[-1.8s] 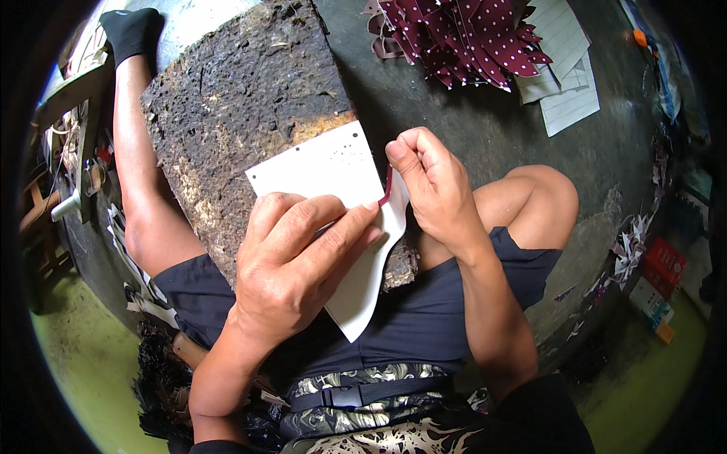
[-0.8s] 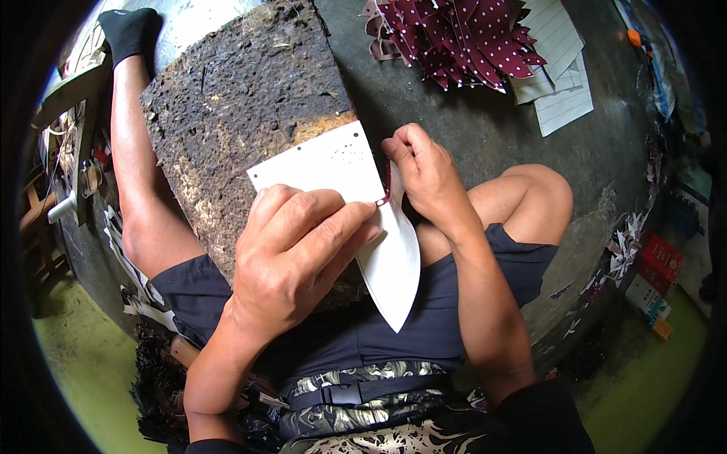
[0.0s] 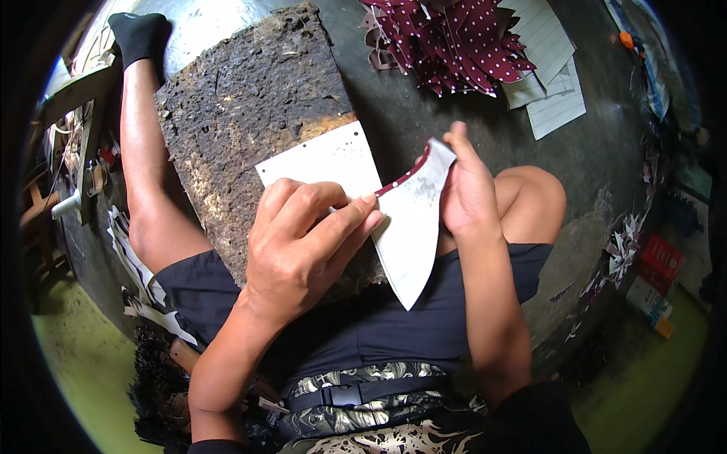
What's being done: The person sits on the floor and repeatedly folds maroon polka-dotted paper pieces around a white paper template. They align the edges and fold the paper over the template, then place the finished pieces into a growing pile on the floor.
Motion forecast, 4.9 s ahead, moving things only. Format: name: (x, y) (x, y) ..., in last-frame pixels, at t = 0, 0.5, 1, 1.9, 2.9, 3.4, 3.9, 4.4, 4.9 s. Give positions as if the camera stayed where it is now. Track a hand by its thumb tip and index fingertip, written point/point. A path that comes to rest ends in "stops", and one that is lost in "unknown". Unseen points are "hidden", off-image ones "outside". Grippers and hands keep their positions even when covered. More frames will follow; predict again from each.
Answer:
white-backed maroon polka-dot piece: (409, 221) (432, 187) (400, 223) (340, 228) (359, 253) (359, 252) (365, 247) (365, 244) (374, 240)
left hand: (365, 221)/(367, 199) (371, 207)/(373, 181) (350, 214)/(343, 215) (311, 238)/(297, 214) (365, 212)/(368, 184) (363, 205)/(362, 185) stops
right hand: (451, 125)/(434, 133) (431, 173)/(490, 117) (408, 222)/(456, 129) (382, 191)/(384, 179) (381, 166)/(375, 175) (382, 158)/(376, 172) stops

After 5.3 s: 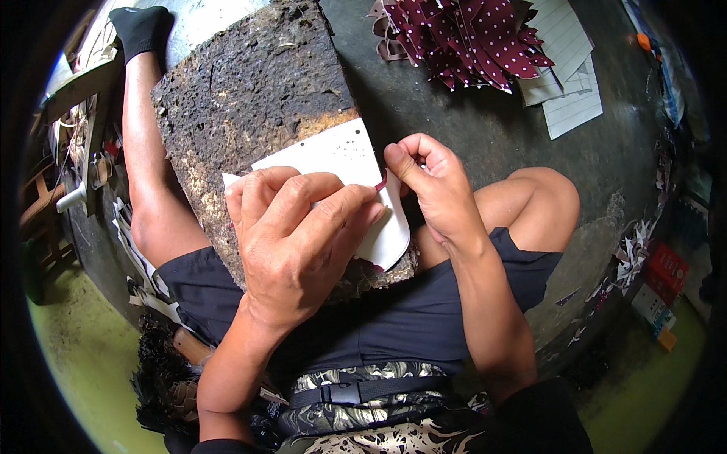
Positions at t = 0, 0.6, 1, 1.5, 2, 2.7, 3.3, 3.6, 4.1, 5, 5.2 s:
white-backed maroon polka-dot piece: (386, 236) (396, 221) (404, 205) (408, 204) (407, 194) (407, 190) (411, 183) (418, 181) (458, 175) hidden hidden
left hand: (366, 212)/(364, 194) (365, 216)/(363, 200) (368, 213)/(367, 197) (365, 222)/(367, 203) (362, 227)/(369, 202) (364, 226)/(367, 199) (363, 221)/(367, 198) (363, 221)/(368, 198) (366, 215)/(391, 183) (380, 216)/(403, 183) (202, 230)/(190, 208)
right hand: (384, 147)/(386, 161) (380, 136)/(392, 151) (435, 143)/(450, 115) (385, 163)/(440, 101) (381, 161)/(425, 93) (385, 157)/(418, 103) (401, 152)/(430, 111) (409, 152)/(438, 112) (474, 136)/(516, 105) (484, 144)/(459, 125) (484, 177)/(469, 162)

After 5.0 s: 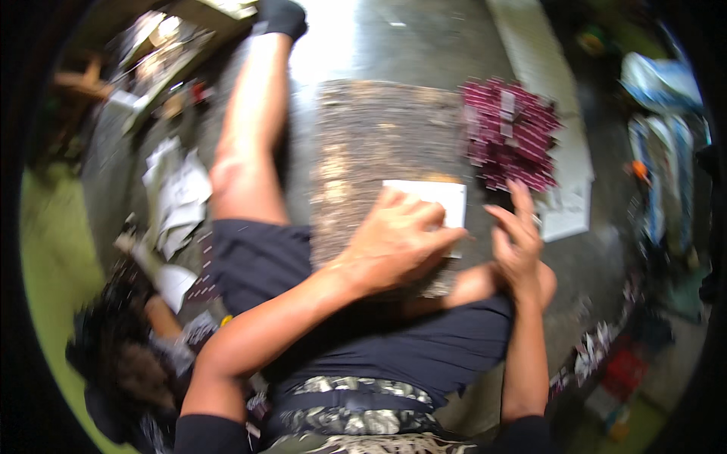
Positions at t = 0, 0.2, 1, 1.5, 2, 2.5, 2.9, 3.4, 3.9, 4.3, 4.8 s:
white-backed maroon polka-dot piece: hidden hidden (152, 178) (388, 248) (343, 222) (340, 223) (342, 224) (346, 220) (427, 261) (423, 268) (429, 268)
left hand: (438, 250)/(464, 230) (296, 206)/(303, 183) (149, 183)/(150, 176) (408, 260)/(413, 240) (436, 247)/(447, 228) (430, 249)/(451, 229) (434, 251)/(445, 228) (429, 247)/(442, 229) stops
right hand: (500, 229)/(490, 212) (493, 253)/(487, 239) (497, 242)/(493, 233) (444, 243)/(442, 237) (456, 227)/(451, 222) (452, 221)/(445, 225) (457, 215)/(447, 224) (455, 209)/(440, 222) (452, 204)/(439, 217) (447, 200)/(439, 212) (455, 193)/(448, 201)

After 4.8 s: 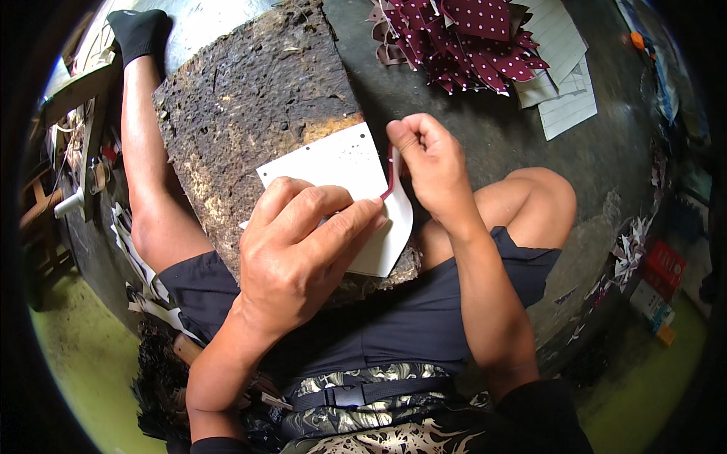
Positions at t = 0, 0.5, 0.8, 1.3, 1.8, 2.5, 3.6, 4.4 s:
white-backed maroon polka-dot piece: (384, 241) (397, 224) (404, 223) (407, 229) (407, 224) (409, 215) (396, 225) (403, 215)
right hand: (398, 120)/(396, 130) (388, 175)/(448, 111) (389, 170)/(439, 105) (383, 182)/(435, 109) (387, 179)/(427, 114) (392, 167)/(427, 129) (386, 186)/(403, 170) (389, 178)/(388, 187)

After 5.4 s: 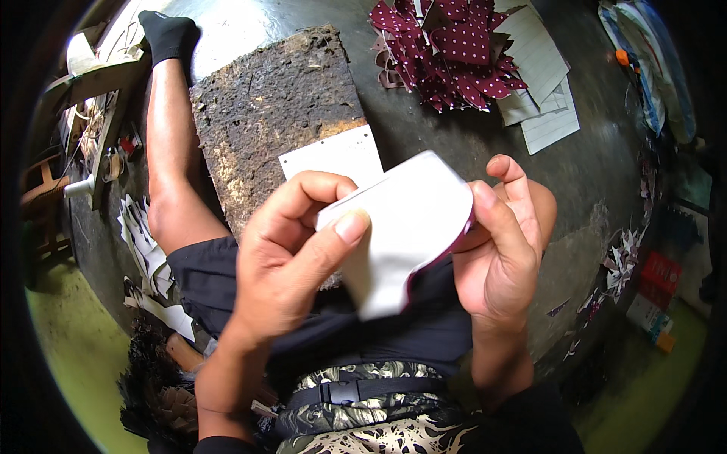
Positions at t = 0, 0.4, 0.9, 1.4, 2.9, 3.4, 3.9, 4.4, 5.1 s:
white-backed maroon polka-dot piece: (400, 227) (398, 257) (393, 229) (396, 227) (399, 211) (399, 203) (396, 197) stops
left hand: (356, 227)/(363, 206) (378, 228)/(374, 169) (366, 199)/(367, 179) (366, 206)/(372, 181) (366, 210)/(372, 188) (361, 213)/(371, 188) stops
right hand: (493, 182)/(492, 153) (378, 207)/(375, 189) (385, 171)/(377, 170) (382, 168)/(383, 176) (385, 159)/(391, 167) (383, 158)/(391, 161) (384, 156)/(388, 155) (390, 151)/(395, 150) (403, 145)/(413, 150)

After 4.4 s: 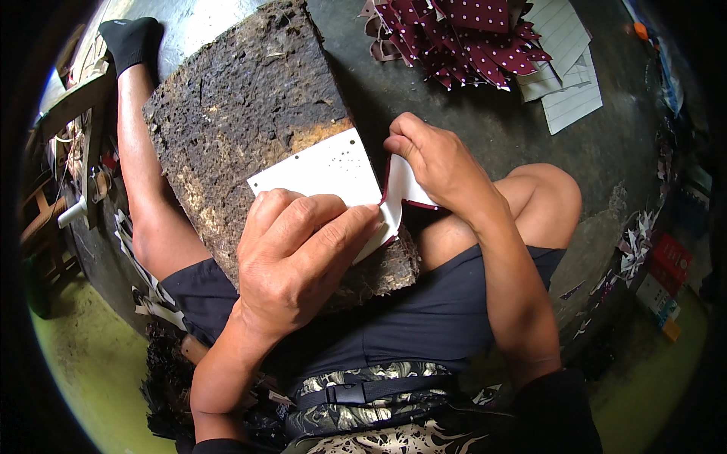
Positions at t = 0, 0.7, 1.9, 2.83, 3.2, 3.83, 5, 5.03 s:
white-backed maroon polka-dot piece: (396, 195) (400, 191) (483, 82) hidden hidden hidden hidden hidden
white-backed maroon polka-dot piece: hidden hidden hidden (134, 235) (122, 249) (347, 232) (359, 279) (361, 278)
left hand: (359, 234)/(365, 208) (356, 233)/(369, 208) (376, 232)/(397, 209) (141, 244)/(126, 242) (116, 265)/(104, 242) (334, 240)/(319, 186) (375, 230)/(380, 197) (379, 231)/(383, 198)
right hand: (390, 139)/(396, 135) (406, 129)/(418, 132) (437, 96)/(447, 86) (464, 160)/(465, 155) (480, 157)/(482, 140) (383, 198)/(379, 183) (400, 173)/(392, 173) (405, 172)/(396, 170)

